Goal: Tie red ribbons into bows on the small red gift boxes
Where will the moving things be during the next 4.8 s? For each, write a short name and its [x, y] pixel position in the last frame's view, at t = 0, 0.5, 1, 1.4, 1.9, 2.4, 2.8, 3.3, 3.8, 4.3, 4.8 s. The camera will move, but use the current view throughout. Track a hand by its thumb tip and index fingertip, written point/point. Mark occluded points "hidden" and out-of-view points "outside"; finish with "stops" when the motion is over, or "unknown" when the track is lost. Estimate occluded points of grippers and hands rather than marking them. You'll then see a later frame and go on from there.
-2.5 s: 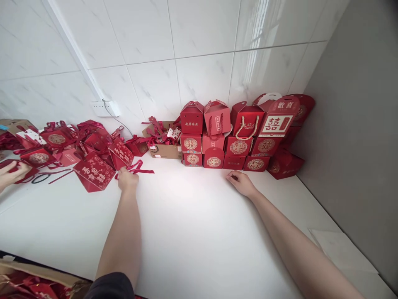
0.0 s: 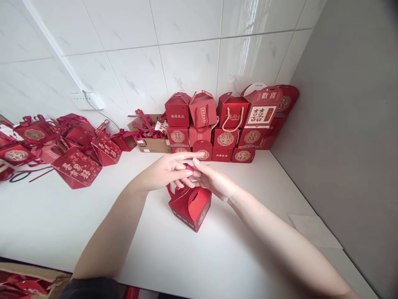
small red gift box with rounded flaps: [191, 208] [191, 208] [191, 208] [191, 208] [191, 208] [191, 208] [191, 208] [191, 208] [193, 205] [187, 196] [185, 197]
red satin ribbon: [188, 170] [192, 164] [206, 158] [212, 175] [221, 213] [215, 198] [217, 200] [303, 228] [263, 212] [237, 201] [230, 200]
left hand: [193, 172]/[201, 153] [195, 167]/[199, 146] [203, 171]/[201, 178] [206, 212]/[211, 216] [217, 297]/outside [217, 174]/[213, 174] [228, 199]/[226, 204] outside [184, 214]/[183, 199] [188, 202]/[181, 184] [187, 190]/[190, 184]
right hand: [194, 159]/[185, 179] [200, 152]/[188, 167] [219, 141]/[212, 141] [221, 142]/[216, 143] [225, 142]/[224, 145] [206, 157]/[206, 157] [227, 138]/[220, 144] [372, 93]/[374, 93] unknown

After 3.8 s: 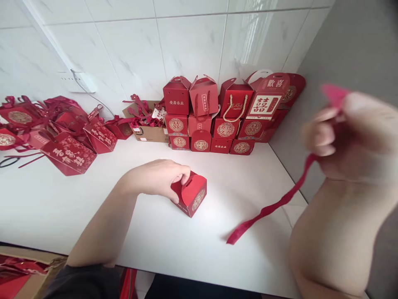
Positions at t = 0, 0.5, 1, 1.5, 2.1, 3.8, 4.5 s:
small red gift box with rounded flaps: [190, 194] [184, 185] stops
red satin ribbon: [257, 199] [234, 190] [228, 189] [231, 190] [229, 190] [212, 189] [204, 186]
left hand: [180, 202]/[180, 187] [184, 191]/[178, 173] [184, 179]/[187, 173] [187, 175]/[192, 176] [186, 171]/[185, 177] [174, 171]/[178, 173] [141, 158]/[140, 158]

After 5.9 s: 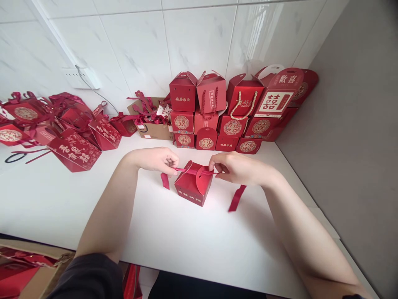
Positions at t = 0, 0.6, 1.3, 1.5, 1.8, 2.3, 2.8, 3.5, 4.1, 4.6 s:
small red gift box with rounded flaps: [194, 184] [194, 184] [194, 184] [194, 184] [194, 184] [200, 176] [212, 177] [217, 173] stops
red satin ribbon: [203, 173] [201, 168] [214, 155] [217, 144] [217, 115] [224, 111] [228, 111] [224, 113] [229, 108] [234, 107]
left hand: [180, 175]/[169, 172] [166, 153]/[167, 158] [186, 129]/[191, 120] [196, 110]/[181, 83] [212, 115]/[199, 94] [219, 141]/[224, 118] [222, 128]/[220, 141] [226, 113]/[231, 133] [228, 121]/[220, 141] [232, 123]/[228, 141]
right hand: [222, 175]/[214, 175] [226, 163]/[217, 162] [230, 139]/[232, 135] [231, 122]/[232, 124] [223, 108]/[222, 118] [227, 110]/[229, 107] [242, 103]/[245, 100] [230, 107]/[230, 109] [238, 99]/[241, 100] [233, 101]/[240, 106]

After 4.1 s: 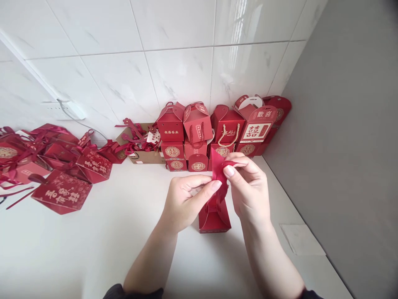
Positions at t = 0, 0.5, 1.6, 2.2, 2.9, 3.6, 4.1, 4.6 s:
small red gift box with rounded flaps: [215, 217] [214, 218] [219, 222] [216, 221] [214, 227] [216, 223] [215, 229] [215, 218]
red satin ribbon: [218, 172] [223, 170] [231, 182] [223, 174] [228, 183] [227, 205] [226, 217] [226, 209]
left hand: [219, 183]/[213, 201] [223, 186]/[221, 200] [234, 195]/[235, 202] [225, 184]/[234, 198] [225, 221]/[229, 181] [213, 221]/[226, 206] [220, 236]/[224, 216] [221, 225]/[218, 212]
right hand: [225, 168]/[228, 169] [221, 169]/[228, 170] [238, 173]/[242, 167] [230, 174]/[221, 165] [230, 174]/[223, 183] [231, 175]/[224, 188] [232, 174]/[234, 190] [233, 172]/[237, 187]

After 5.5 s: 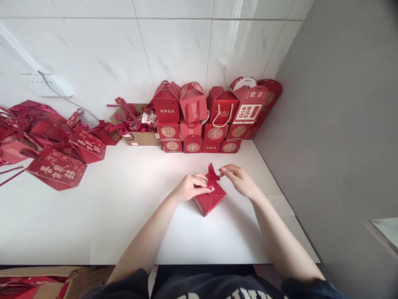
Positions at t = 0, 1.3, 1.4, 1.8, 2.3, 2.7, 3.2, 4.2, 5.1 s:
small red gift box with rounded flaps: [209, 198] [209, 199] [207, 199] [209, 189] [210, 188] [213, 192] [215, 188] [209, 198] [210, 200]
red satin ribbon: [211, 176] [218, 182] [218, 181] [204, 190] [199, 192] [202, 193] [207, 186] [197, 194] [212, 198]
left hand: [212, 192]/[214, 190] [211, 190]/[214, 191] [210, 188]/[213, 191] [208, 184]/[205, 191] [210, 184]/[199, 191] [215, 186]/[207, 195] [208, 195]/[203, 194] [208, 194]/[208, 195] [204, 194]/[209, 197]
right hand: [222, 167]/[219, 175] [223, 183]/[221, 185] [217, 187]/[215, 190] [195, 202]/[194, 205] [186, 205]/[182, 206] [176, 207]/[170, 208] [183, 209]/[181, 206] [212, 193]/[216, 196] [213, 188]/[210, 189]

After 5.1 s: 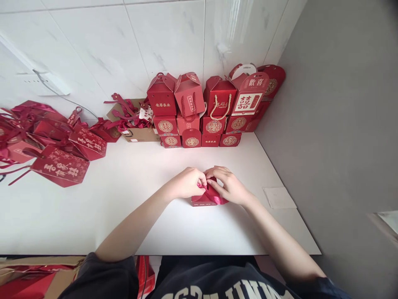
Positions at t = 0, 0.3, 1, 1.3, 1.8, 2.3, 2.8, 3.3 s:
small red gift box with rounded flaps: [208, 194] [205, 188] [205, 186] stops
red satin ribbon: [210, 192] [208, 198] [198, 194] [199, 190] [201, 191] [203, 188] [216, 174] [216, 178]
left hand: [201, 189]/[206, 191] [200, 181]/[203, 183] stops
right hand: [211, 182]/[207, 183] [210, 180]/[205, 181] [211, 178]/[207, 175] [215, 177]/[209, 176] [215, 181]/[206, 175] [214, 178]/[205, 173] [244, 163]/[236, 154] [215, 166]/[215, 172]

